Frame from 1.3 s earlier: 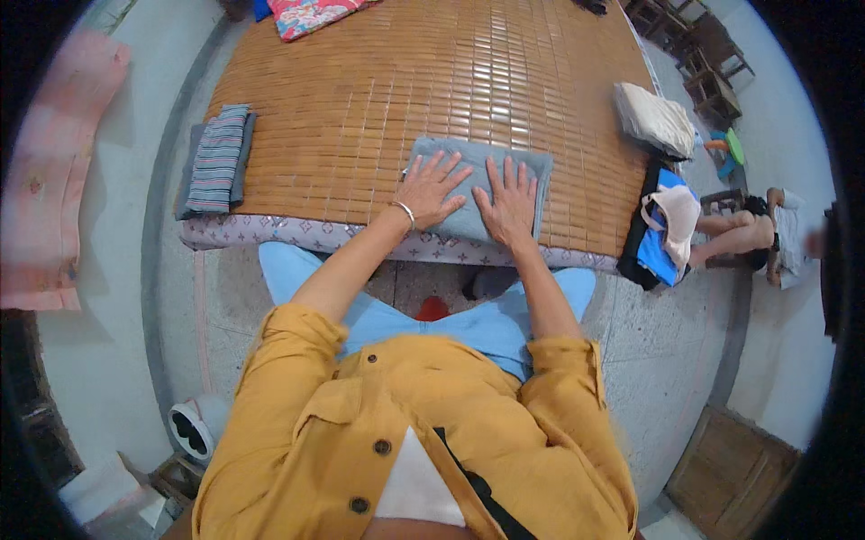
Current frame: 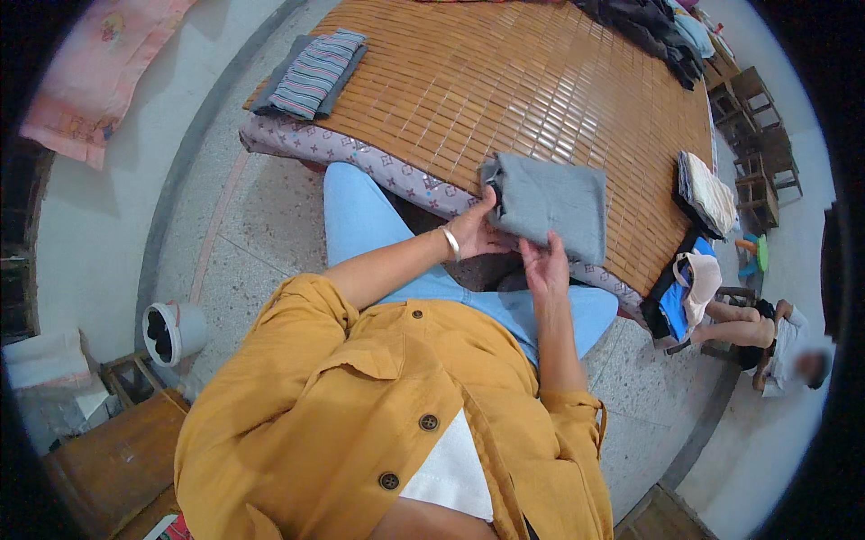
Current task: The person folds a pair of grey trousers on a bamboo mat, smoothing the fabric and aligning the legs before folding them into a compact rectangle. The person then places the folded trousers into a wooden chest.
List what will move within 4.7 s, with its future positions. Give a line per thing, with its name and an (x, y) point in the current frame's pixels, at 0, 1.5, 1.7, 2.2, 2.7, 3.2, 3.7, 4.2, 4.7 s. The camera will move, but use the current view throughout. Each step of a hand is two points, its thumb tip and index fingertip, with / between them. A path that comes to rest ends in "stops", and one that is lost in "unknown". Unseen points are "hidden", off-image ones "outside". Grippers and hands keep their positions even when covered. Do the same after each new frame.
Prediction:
folded grey trousers: (547, 205) (316, 64) (304, 68) (311, 66) stops
left hand: (493, 191)/(515, 215) (295, 86)/(297, 90) (287, 91)/(289, 94) (379, 127)/(342, 98) (447, 162)/(441, 125) (454, 176)/(457, 141) unknown
right hand: (552, 230)/(543, 225) (530, 245)/(515, 246) (522, 243)/(509, 245) (522, 243)/(509, 242) (565, 236)/(556, 234) (577, 217)/(573, 212) (577, 210)/(576, 200) (552, 212)/(561, 197) (542, 215)/(557, 196)

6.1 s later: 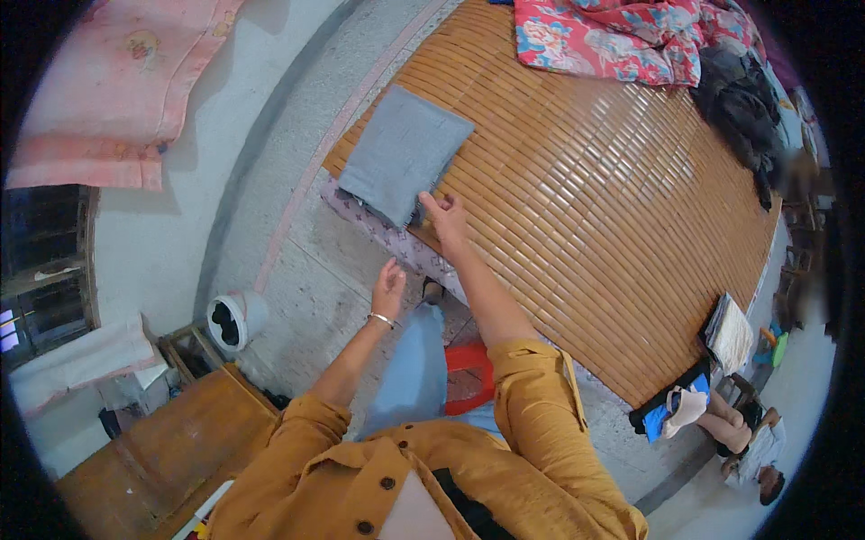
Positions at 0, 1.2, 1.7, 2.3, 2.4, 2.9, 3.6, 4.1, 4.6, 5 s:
folded grey trousers: (404, 153) (578, 404) (599, 514) (573, 531) (566, 534) outside outside outside outside outside
left hand: (403, 276)/(394, 259) (563, 405)/(547, 397) (602, 506)/(606, 486) (586, 525)/(585, 514) (580, 528)/(581, 517) outside outside outside outside outside
right hand: (421, 200)/(444, 195) (589, 419)/(570, 397) (576, 522)/(575, 508) (549, 533)/(547, 522) (541, 536)/(540, 526) outside outside outside outside outside

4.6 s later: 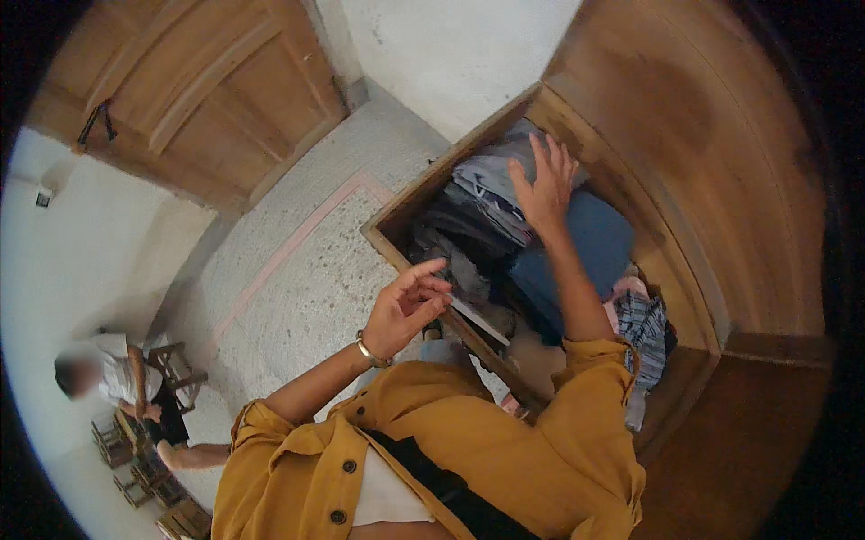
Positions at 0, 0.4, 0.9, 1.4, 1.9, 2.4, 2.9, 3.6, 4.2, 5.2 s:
left hand: (442, 305)/(442, 264) (392, 335)/(392, 307) (317, 394)/(315, 376) (256, 421)/(258, 410) (213, 439)/(215, 431) (230, 486)/(230, 479) (223, 508)/(223, 500) (205, 511)/(207, 505) (196, 525)/(197, 518) (172, 519)/(175, 514)
right hand: (514, 168)/(535, 138) (485, 206)/(492, 174) (292, 248)/(288, 234) (222, 357)/(229, 361) (189, 417)/(197, 419) (230, 484)/(237, 485) (214, 485)/(218, 485) (201, 495)/(205, 495) (193, 509)/(197, 509) (178, 515)/(181, 516)

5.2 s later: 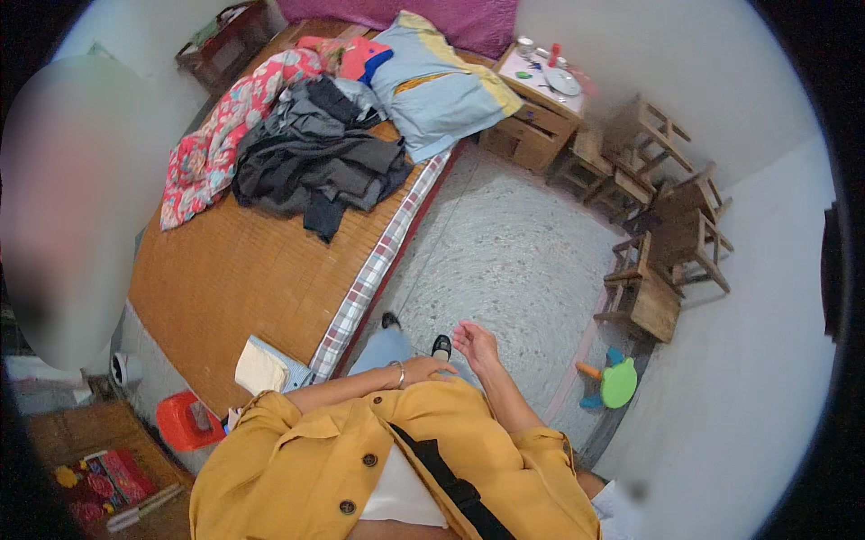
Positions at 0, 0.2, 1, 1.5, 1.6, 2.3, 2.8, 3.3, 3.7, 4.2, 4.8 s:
loose grey trousers: (300, 115) (300, 115) (300, 115) (301, 130) (301, 138) (304, 178) (347, 239) (382, 271) (269, 236) (317, 227) (357, 309)
dark navy trousers: (331, 101) (331, 101) (331, 101) (331, 101) (331, 101) (331, 101) (292, 124) (308, 165) (313, 189) (343, 178) (277, 231)
left hand: (452, 383)/(456, 374) (451, 350)/(453, 346) (382, 208)/(388, 209) (371, 188)/(370, 188) (363, 188)/(361, 190) (344, 234)/(340, 234) (341, 252)/(343, 246) (330, 226)/(327, 228) (302, 185)/(287, 189) (314, 189)/(314, 190) (218, 254)/(213, 258)
right hand: (467, 324)/(460, 323) (444, 296)/(438, 296) (371, 176)/(367, 180) (324, 143)/(326, 127) (318, 149)/(320, 149) (337, 130)/(336, 124) (319, 171)/(321, 175) (340, 179)/(339, 189) (334, 160)/(335, 168) (338, 166)/(340, 175) (271, 187)/(274, 192)

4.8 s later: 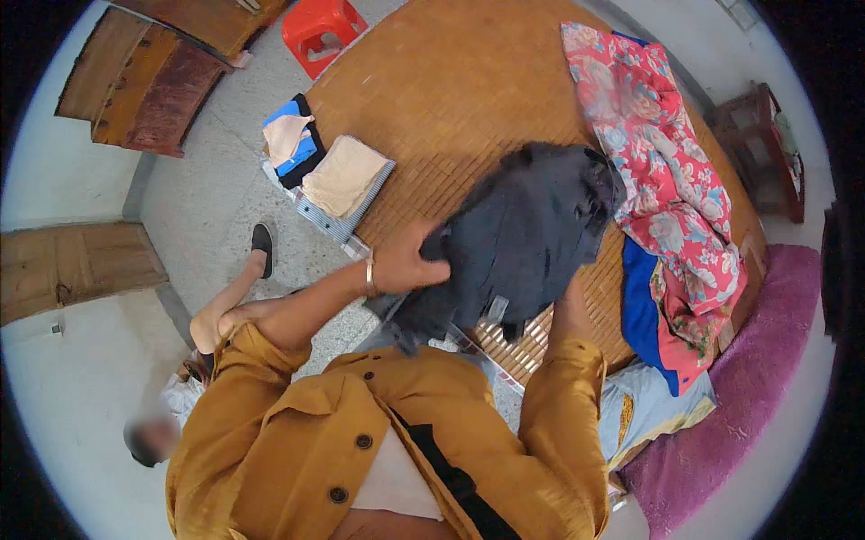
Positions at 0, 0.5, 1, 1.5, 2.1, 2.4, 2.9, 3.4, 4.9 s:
loose grey trousers: (399, 324) (448, 110) (460, 118) stops
dark navy trousers: (514, 243) (523, 122) (513, 137) stops
left hand: (448, 265)/(454, 234) (505, 155)/(489, 112) (428, 362)/(440, 347) (436, 402)/(449, 388) (334, 374)/(341, 350) (302, 351)/(305, 329) (231, 271)/(230, 249) (212, 194)/(223, 187) (236, 100)/(249, 102)
right hand: (581, 226)/(575, 223) (615, 111)/(609, 113) (526, 305)/(519, 307) (486, 317)/(481, 320) (368, 289)/(370, 295) (320, 284)/(325, 285) (255, 217)/(258, 220) (251, 181)/(256, 184) (308, 79)/(309, 80)

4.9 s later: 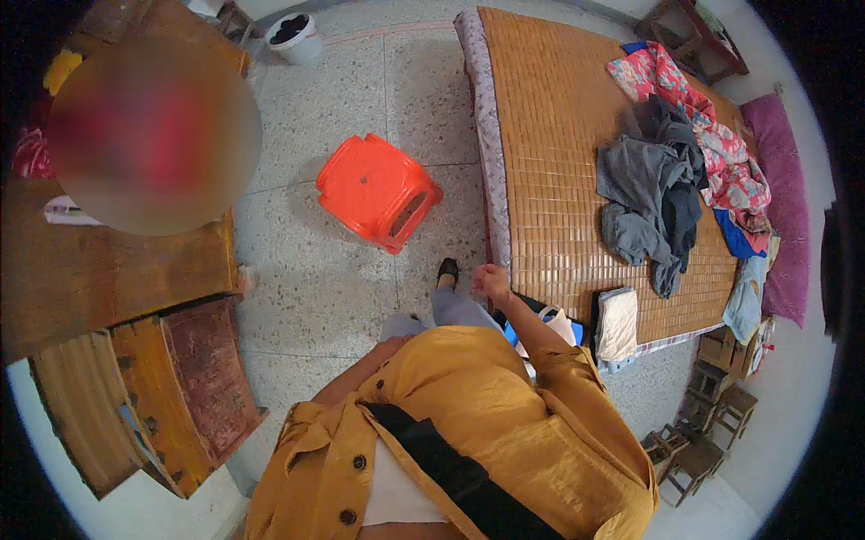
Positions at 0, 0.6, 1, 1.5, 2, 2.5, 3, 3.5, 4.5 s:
red plastic stool: (376, 192) (376, 192) (376, 192) (376, 192) (376, 192) (376, 192) (376, 192) (376, 192) (401, 160)
left hand: (412, 356)/(422, 343) (380, 285)/(393, 279) (381, 248)/(394, 245) (410, 215)/(421, 212) (444, 199)/(455, 198) (443, 172)/(453, 172) (426, 125)/(436, 132) (401, 92)/(419, 89) (433, 89)/(450, 78)
right hand: (478, 271)/(475, 271) (484, 287)/(482, 288) (481, 283)/(478, 287) (490, 266)/(517, 287) (492, 270)/(519, 287) (489, 270)/(518, 286) (495, 239)/(514, 257) (457, 132)/(463, 134) (384, 130)/(388, 145)

